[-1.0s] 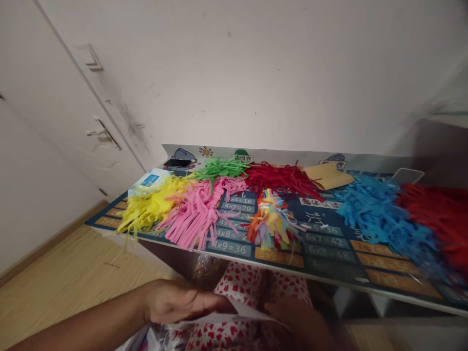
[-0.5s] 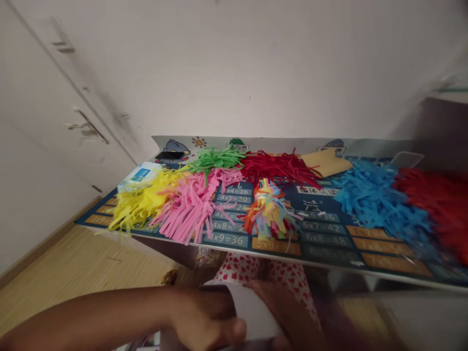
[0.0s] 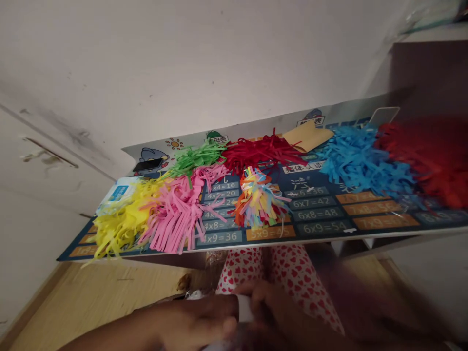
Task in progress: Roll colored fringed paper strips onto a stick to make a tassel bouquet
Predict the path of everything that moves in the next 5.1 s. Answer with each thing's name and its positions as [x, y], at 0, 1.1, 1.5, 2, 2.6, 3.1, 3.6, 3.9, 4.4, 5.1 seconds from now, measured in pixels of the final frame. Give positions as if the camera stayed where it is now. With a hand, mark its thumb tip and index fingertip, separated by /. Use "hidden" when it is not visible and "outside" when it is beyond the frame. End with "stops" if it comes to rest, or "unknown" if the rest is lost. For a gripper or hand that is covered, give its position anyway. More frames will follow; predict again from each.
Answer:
white printed paper sheet: [243, 312] [236, 303] [246, 305] [245, 309] [246, 303] [247, 305] [244, 300] [250, 291] [251, 312] [241, 301]
left hand: [233, 322]/[243, 344] [213, 347]/[244, 299] outside/[242, 317] unknown
right hand: [251, 329]/[250, 316] [253, 311]/[255, 305] [263, 325]/[261, 319] [261, 333]/[262, 329] [264, 324]/[260, 322] [259, 331]/[258, 333] [254, 330]/[247, 320] [259, 322]/[252, 316] [257, 342]/[259, 324] [268, 343]/[259, 316]

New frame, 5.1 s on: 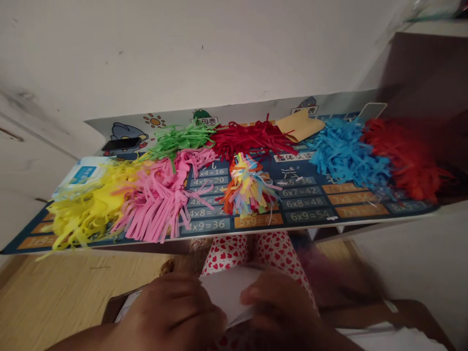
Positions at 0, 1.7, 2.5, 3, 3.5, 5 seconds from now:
white printed paper sheet: [228, 292] [250, 272] [246, 283] [255, 324] outside [197, 220]
left hand: [222, 334]/[233, 326] [250, 281]/[246, 271] [236, 295]/[242, 281] outside/[210, 344] outside [202, 286]/[203, 292]

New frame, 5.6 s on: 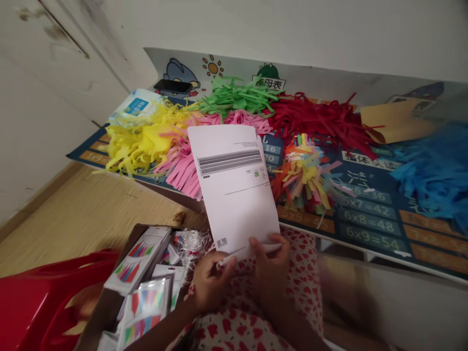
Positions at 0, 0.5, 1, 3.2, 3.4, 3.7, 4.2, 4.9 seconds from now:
white printed paper sheet: [235, 190] [235, 189] [233, 187] outside [307, 342] [293, 298] [305, 280] [337, 272]
left hand: [230, 260]/[225, 261] [233, 233]/[238, 226] [241, 244]/[240, 235] [294, 282]/[253, 282] [311, 293]/[264, 284] [316, 273]/[285, 267] [316, 251]/[287, 254] [319, 244]/[313, 241]

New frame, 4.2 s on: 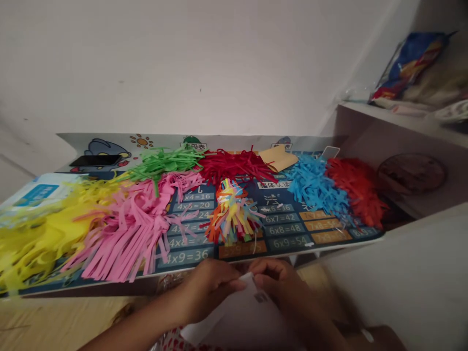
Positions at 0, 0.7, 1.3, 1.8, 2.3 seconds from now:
white printed paper sheet: [238, 317] [263, 292] [254, 296] [245, 293] [237, 292]
left hand: [243, 282]/[227, 298] [245, 274]/[245, 273] [234, 269]/[240, 273] [218, 261]/[229, 265] [208, 260]/[219, 268]
right hand: [253, 282]/[253, 280] [281, 253]/[287, 260] [289, 257]/[287, 259] [279, 254]/[275, 260] [265, 254]/[262, 264]

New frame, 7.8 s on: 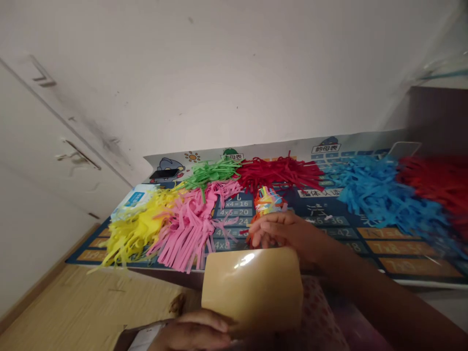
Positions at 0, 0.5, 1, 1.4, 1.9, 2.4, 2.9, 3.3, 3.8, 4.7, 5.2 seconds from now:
white printed paper sheet: hidden [205, 335] outside [224, 350] outside outside [222, 341] [220, 333] [231, 318] [252, 313] [263, 308]
tan glossy sticker sheet: [252, 291] [235, 270] [235, 255] [217, 273] [254, 300] [261, 300] [236, 289] [234, 276] [241, 255] [254, 249] [282, 257]
right hand: [260, 221]/[251, 230] [270, 263]/[257, 243] [264, 215]/[259, 211] [268, 284]/[252, 269] [253, 250]/[242, 237] [252, 260]/[244, 253] [225, 269]/[218, 273] [230, 265]/[228, 274] [240, 275]/[246, 230] [265, 276]/[274, 239] [283, 303]/[293, 275]

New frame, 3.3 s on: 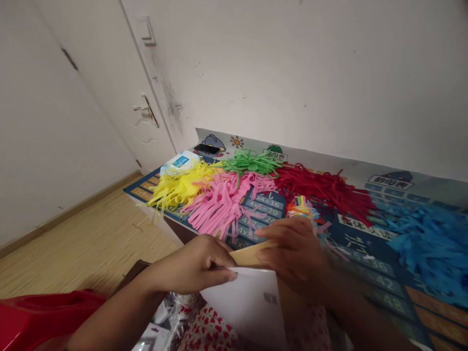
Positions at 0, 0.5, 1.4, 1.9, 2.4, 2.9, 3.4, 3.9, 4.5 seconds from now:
white printed paper sheet: [249, 305] [260, 298] [280, 304] [284, 306] [289, 305] [287, 300] [287, 303] [288, 305] [285, 304]
tan glossy sticker sheet: [272, 263] [281, 248] [295, 248] [315, 270] [309, 268] [303, 266] [301, 269] [307, 270] [296, 262]
left hand: [243, 279]/[223, 293] [252, 275]/[238, 289] [265, 274]/[248, 297] [265, 286]/[260, 298] [269, 287]/[266, 299] [261, 281]/[261, 287] [258, 284]/[261, 286] [269, 291]/[272, 294] [271, 292]/[248, 305]
right hand: [271, 252]/[264, 259] [273, 265]/[294, 227] [304, 279]/[324, 248] [308, 313]/[332, 293] [316, 301]/[336, 262] [311, 308]/[330, 262] [316, 313]/[332, 264] [302, 292]/[318, 249] [296, 282]/[311, 238]

